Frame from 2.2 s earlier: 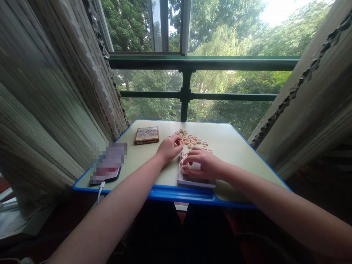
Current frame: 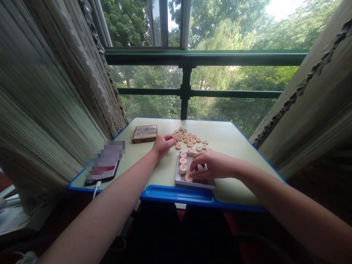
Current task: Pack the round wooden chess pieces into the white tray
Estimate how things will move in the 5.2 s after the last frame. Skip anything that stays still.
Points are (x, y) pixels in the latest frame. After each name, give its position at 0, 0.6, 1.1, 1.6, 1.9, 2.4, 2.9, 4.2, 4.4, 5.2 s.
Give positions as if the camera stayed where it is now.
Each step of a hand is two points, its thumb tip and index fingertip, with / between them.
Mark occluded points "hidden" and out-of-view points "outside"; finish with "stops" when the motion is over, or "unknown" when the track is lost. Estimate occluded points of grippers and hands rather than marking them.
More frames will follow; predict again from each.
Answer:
round wooden chess piece with red character: (189, 177) (183, 176) (182, 177) stops
left hand: (177, 141)/(178, 142) (176, 140)/(178, 141) (176, 140)/(178, 142) (177, 141)/(179, 142) (176, 140)/(178, 142) (182, 123)/(184, 126) (174, 136)/(179, 130) (172, 138)/(180, 136) (173, 136)/(182, 135) (178, 138)/(180, 138)
right hand: (194, 177)/(191, 175) (189, 178)/(189, 177) (187, 177)/(189, 176) (186, 170)/(192, 170) (190, 166)/(195, 168) (201, 142)/(201, 146) (197, 152)/(196, 154) (197, 149)/(192, 147) (199, 147)/(195, 144) (203, 135)/(202, 134)

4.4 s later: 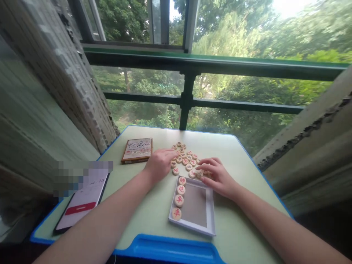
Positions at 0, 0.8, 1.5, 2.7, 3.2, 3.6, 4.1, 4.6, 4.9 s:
left hand: (170, 158)/(181, 156) (176, 159)/(178, 158) (170, 150)/(170, 149) (180, 155)/(174, 163) (180, 154)/(174, 165) (178, 153)/(173, 163) stops
right hand: (200, 178)/(195, 170) (205, 160)/(203, 156) (200, 159)/(196, 156) (204, 158)/(200, 156) (204, 158)/(201, 157) (209, 154)/(206, 152) (207, 156)/(202, 155) (206, 158)/(202, 158) (210, 157)/(205, 155)

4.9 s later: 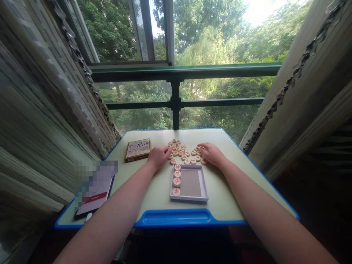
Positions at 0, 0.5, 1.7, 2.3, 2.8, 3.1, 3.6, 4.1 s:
left hand: (173, 148)/(168, 157) (173, 150)/(170, 156) (163, 151)/(172, 152) (172, 158)/(176, 156) (171, 156)/(176, 153) (171, 156)/(176, 155) (171, 155)/(174, 154) (171, 152)/(173, 153)
right hand: (200, 147)/(196, 146) (199, 148)/(196, 147) (187, 160)/(185, 163) (190, 159)/(187, 161) (197, 148)/(194, 148) (198, 149)/(195, 149) (197, 149)/(194, 149) (189, 156)/(191, 155)

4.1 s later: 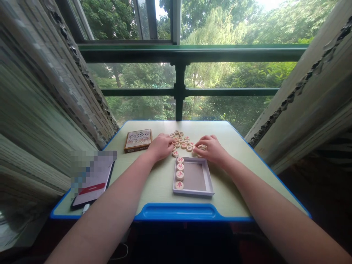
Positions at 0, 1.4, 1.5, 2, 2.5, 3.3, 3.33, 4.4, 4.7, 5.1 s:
round wooden chess piece with red horse character: (195, 150) (178, 185) stops
round wooden chess piece: hidden hidden hidden hidden hidden hidden hidden (176, 139) (178, 139) (189, 148)
left hand: (174, 144)/(176, 145) (177, 153)/(176, 157) (177, 153)/(176, 157) (176, 151)/(175, 155) (181, 142)/(180, 140) (180, 142)/(180, 144) (181, 142)/(181, 145) (176, 142)/(178, 141) (179, 141)/(180, 134) (189, 148)/(188, 142)
right hand: (193, 149)/(194, 148) (179, 192)/(180, 185) (179, 191)/(179, 185) (181, 185)/(179, 185) (190, 157)/(187, 156) (189, 158)/(188, 160) (189, 157)/(188, 160) (188, 157)/(188, 159) (189, 153)/(188, 153) (189, 151)/(188, 146)

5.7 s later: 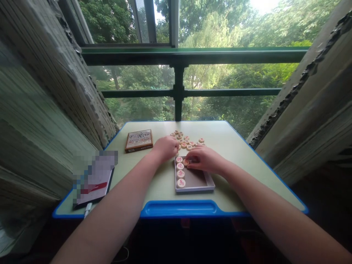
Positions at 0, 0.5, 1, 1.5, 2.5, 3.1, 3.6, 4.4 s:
right hand: (188, 166)/(187, 161) (188, 164)/(187, 163) (188, 164)/(187, 162) (188, 163)/(187, 162) (188, 162)/(187, 162) (202, 140)/(199, 140) (205, 140)/(203, 141) (205, 139)/(205, 138)

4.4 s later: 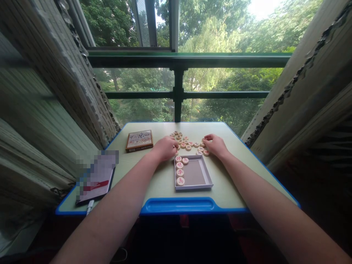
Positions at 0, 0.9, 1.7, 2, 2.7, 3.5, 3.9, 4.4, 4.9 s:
round wooden chess piece: (204, 140) (187, 154) (189, 149) (187, 151) (185, 157) stops
right hand: (204, 140)/(204, 138) (186, 158)/(187, 155) (188, 148)/(187, 146) (188, 150)/(187, 147) (186, 155)/(185, 155) (186, 155)/(184, 155) (186, 155)/(183, 156) (187, 159)/(185, 157) (186, 160)/(183, 158)

